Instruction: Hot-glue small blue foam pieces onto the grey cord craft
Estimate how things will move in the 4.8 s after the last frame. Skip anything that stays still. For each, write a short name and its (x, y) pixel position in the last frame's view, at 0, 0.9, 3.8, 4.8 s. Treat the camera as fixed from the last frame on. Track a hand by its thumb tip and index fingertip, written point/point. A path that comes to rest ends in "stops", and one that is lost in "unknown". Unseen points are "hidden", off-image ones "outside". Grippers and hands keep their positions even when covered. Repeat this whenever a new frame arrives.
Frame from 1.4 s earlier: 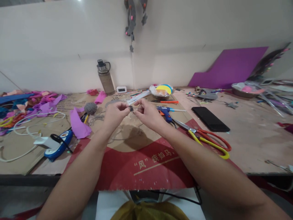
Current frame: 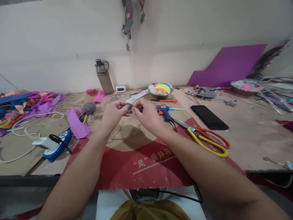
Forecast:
small grey cord-wrapped craft piece: (130, 108) (132, 107) (122, 103) (123, 103)
blue hot glue gun: (165, 111) (165, 111) (146, 103) (142, 105)
left hand: (131, 105)/(130, 106) (133, 106)/(132, 107) (121, 103)/(120, 104) (122, 103)/(120, 105)
right hand: (134, 108)/(135, 109) (134, 106)/(134, 107) (144, 112)/(141, 108) (143, 115)/(140, 110)

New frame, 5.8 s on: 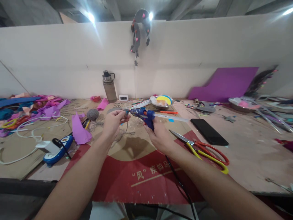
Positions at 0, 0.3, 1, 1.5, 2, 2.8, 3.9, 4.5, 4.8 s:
small grey cord-wrapped craft piece: (127, 112) (127, 112) (127, 113) (124, 111) (126, 112) (130, 112) (133, 115) stops
blue hot glue gun: (146, 115) (146, 116) (147, 115) (161, 111) (167, 123) stops
left hand: (127, 111)/(125, 113) (128, 111)/(127, 113) (127, 111)/(125, 113) (124, 110)/(123, 111) (126, 113)/(128, 112) (129, 112)/(128, 111) (133, 115)/(132, 115) (133, 118)/(133, 119) (133, 117)/(131, 118)
right hand: (145, 124)/(143, 119) (144, 124)/(142, 119) (146, 124)/(143, 117) (159, 118)/(159, 119) (137, 116)/(140, 111) (133, 112)/(134, 114) (136, 113)/(136, 116) (136, 116)/(136, 119) (135, 116)/(133, 118)

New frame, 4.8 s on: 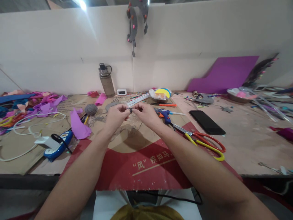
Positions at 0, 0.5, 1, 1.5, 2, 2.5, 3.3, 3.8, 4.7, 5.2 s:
small grey cord-wrapped craft piece: (131, 110) (134, 112) (131, 111) (107, 100) (90, 99) (125, 105) (130, 105) (131, 106) (118, 102) (114, 102)
left hand: (131, 110)/(130, 112) (132, 111)/(134, 111) (130, 113)/(131, 114) (108, 99)/(107, 99) (91, 96)/(90, 97) (124, 104)/(125, 103) (129, 105)/(129, 105) (132, 106)/(130, 107) (119, 102)/(118, 102) (113, 101)/(114, 102)
right hand: (133, 109)/(132, 111) (137, 110)/(136, 112) (135, 112)/(133, 111) (132, 109)/(133, 113) (147, 119)/(143, 123) (127, 111)/(132, 105) (133, 106)/(134, 109) (134, 105)/(135, 107) (129, 119)/(128, 124) (151, 106)/(152, 112)

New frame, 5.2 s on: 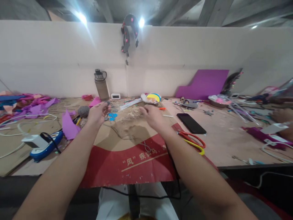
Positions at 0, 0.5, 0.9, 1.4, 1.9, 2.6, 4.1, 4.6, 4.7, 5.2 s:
small grey cord-wrapped craft piece: (107, 104) (115, 105) (118, 106) (119, 106) (120, 106) (120, 106) (117, 105) (118, 104) (118, 104) (120, 105)
blue hot glue gun: (155, 112) (156, 109) (141, 104) (137, 106) (136, 107) (136, 107) (142, 105) (149, 116) (149, 117) (152, 119)
left hand: (107, 103)/(107, 103) (114, 105)/(115, 106) (117, 106)/(117, 106) (119, 107)/(118, 106) (120, 107)/(119, 107) (120, 106)/(119, 107) (116, 105)/(116, 106) (117, 106)/(117, 105) (118, 106)/(118, 105) (120, 106)/(121, 105)
right hand: (141, 108)/(142, 113) (154, 113)/(153, 112) (139, 113)/(138, 106) (137, 116)/(135, 109) (137, 116)/(134, 109) (137, 116)/(135, 107) (140, 115)/(141, 110) (148, 113)/(152, 113) (141, 110)/(144, 110) (122, 109)/(125, 106)

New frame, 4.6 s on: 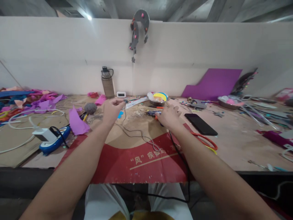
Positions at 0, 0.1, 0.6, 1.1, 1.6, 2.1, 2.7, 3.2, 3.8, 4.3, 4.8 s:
small grey cord-wrapped craft piece: (125, 101) (125, 101) (127, 102) (130, 103) (131, 103) stops
left hand: (125, 102)/(124, 101) (125, 103)/(125, 101) (127, 103)/(128, 102) (130, 104)/(130, 103) (132, 105)/(133, 104) stops
right hand: (155, 111)/(159, 111) (149, 107)/(152, 108) (130, 106)/(133, 102) (133, 105)/(133, 104) (132, 102)/(132, 103) (133, 102)/(132, 104) (133, 103)/(133, 105) (134, 103)/(134, 104) (133, 102)/(133, 104) (131, 105)/(131, 108) (133, 104)/(134, 109)

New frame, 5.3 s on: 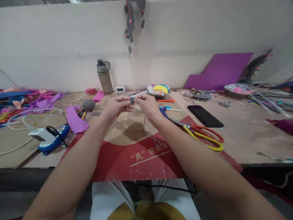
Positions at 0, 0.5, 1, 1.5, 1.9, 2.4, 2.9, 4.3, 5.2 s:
small grey cord-wrapped craft piece: (132, 101) (131, 104) (129, 104) (131, 105) (130, 107) (100, 94) (91, 90) (120, 95) (122, 95)
blue hot glue gun: (163, 111) (163, 111) (163, 111) (163, 111) (163, 111) (163, 111) (163, 111) (147, 94) (142, 95)
left hand: (132, 102)/(133, 101) (131, 102)/(131, 103) (130, 102)/(128, 104) (130, 106)/(131, 105) (128, 107)/(129, 108) (101, 94)/(101, 93) (91, 89)/(92, 89) (121, 95)/(120, 97) (124, 96)/(123, 97)
right hand: (134, 99)/(135, 102) (133, 103)/(134, 105) (132, 102)/(132, 104) (134, 104)/(133, 107) (132, 106)/(132, 107) (111, 125)/(110, 128) (120, 154)/(120, 151) (144, 104)/(144, 94) (143, 107)/(141, 95)

